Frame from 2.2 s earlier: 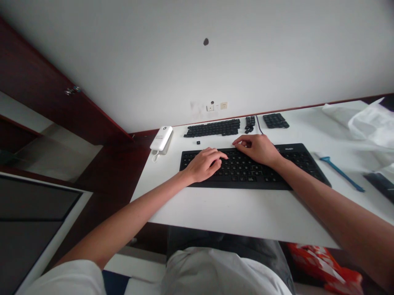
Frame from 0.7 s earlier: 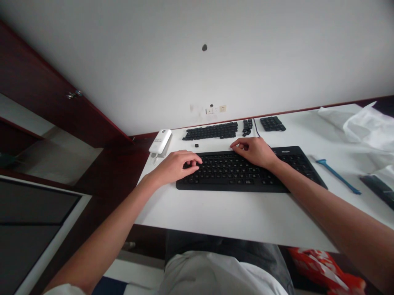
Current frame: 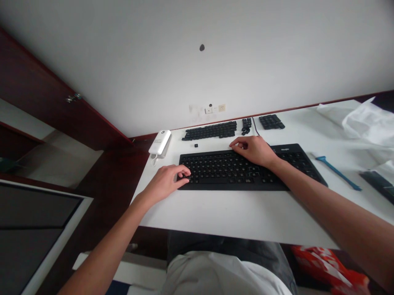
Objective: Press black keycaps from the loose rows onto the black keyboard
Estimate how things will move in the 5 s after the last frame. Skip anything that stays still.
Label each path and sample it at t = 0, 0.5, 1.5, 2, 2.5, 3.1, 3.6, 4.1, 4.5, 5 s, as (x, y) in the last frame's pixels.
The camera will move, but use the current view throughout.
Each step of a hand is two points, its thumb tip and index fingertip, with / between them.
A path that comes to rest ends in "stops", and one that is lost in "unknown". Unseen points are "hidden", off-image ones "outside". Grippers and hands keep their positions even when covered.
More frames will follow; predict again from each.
left hand: (188, 180)/(190, 177) (191, 182)/(192, 182) (188, 187)/(194, 182) (185, 186)/(195, 183) (188, 194)/(195, 182) stops
right hand: (234, 147)/(232, 148) (234, 147)/(231, 148) (234, 147)/(232, 148) (234, 147)/(232, 148) (233, 147)/(232, 147) (234, 147)/(232, 148) (233, 147)/(232, 148) (234, 146)/(232, 147) (211, 145)/(207, 146) (198, 148)/(193, 145)

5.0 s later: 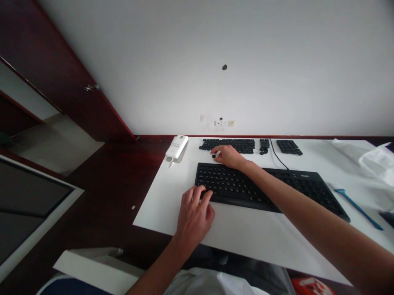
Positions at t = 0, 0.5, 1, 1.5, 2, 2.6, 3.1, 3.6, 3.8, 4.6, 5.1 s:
black keycap: (214, 156) (230, 165) (217, 188) (214, 193) (213, 195) (216, 194) (216, 195) (216, 195) (216, 195) hidden hidden
black keycap: (241, 152) (241, 152) (241, 152) (241, 152) (241, 152) (241, 152) (241, 152) (239, 152) (238, 156) (256, 188) (252, 196)
right hand: (216, 159)/(211, 155) (233, 168)/(228, 162) (220, 191)/(215, 187) (218, 193)/(213, 194) (218, 201)/(216, 200) (224, 189)/(219, 192) (258, 152)/(250, 151) (242, 152)/(239, 153) (241, 156)/(238, 157) (259, 188)/(253, 184) (257, 197)/(249, 194)

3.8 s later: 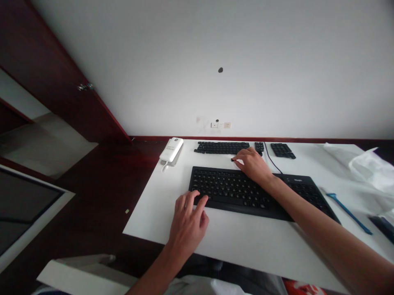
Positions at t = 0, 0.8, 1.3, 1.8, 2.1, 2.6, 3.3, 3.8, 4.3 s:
black keycap: (233, 160) (250, 193) (246, 201) (245, 202) (244, 203) (246, 203) (246, 203) hidden hidden
right hand: (236, 160)/(233, 161) (253, 194)/(247, 190) (251, 203)/(243, 199) (250, 201)/(242, 203) (251, 202)/(246, 209) (252, 208)/(244, 204) (252, 205)/(245, 204) (250, 204)/(246, 208) (252, 161)/(245, 153)

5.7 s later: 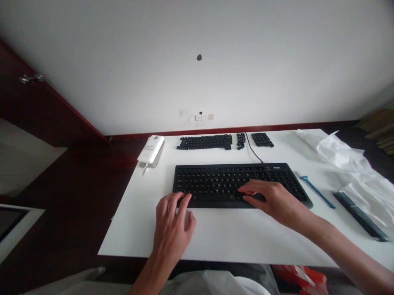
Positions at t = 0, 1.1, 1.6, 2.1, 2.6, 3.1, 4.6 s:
black keycap: (228, 147) (228, 147) (228, 147) (228, 147) (228, 147) (228, 147) (251, 194)
right hand: (244, 196)/(237, 193) (246, 195)/(238, 202) (243, 200)/(234, 194) (241, 205)/(231, 200) (241, 200)/(234, 198) (238, 185)/(232, 182) (253, 195)/(247, 191)

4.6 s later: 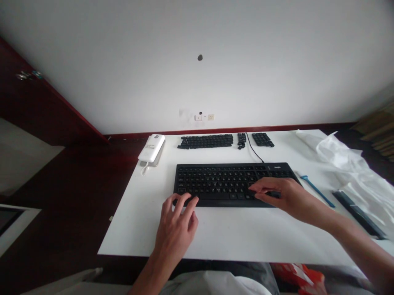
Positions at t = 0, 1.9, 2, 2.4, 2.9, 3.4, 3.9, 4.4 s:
right hand: (254, 194)/(249, 190) (253, 196)/(245, 196) (255, 195)/(246, 196) (257, 195)/(247, 197) (252, 197)/(246, 196) (248, 205)/(243, 197) unknown

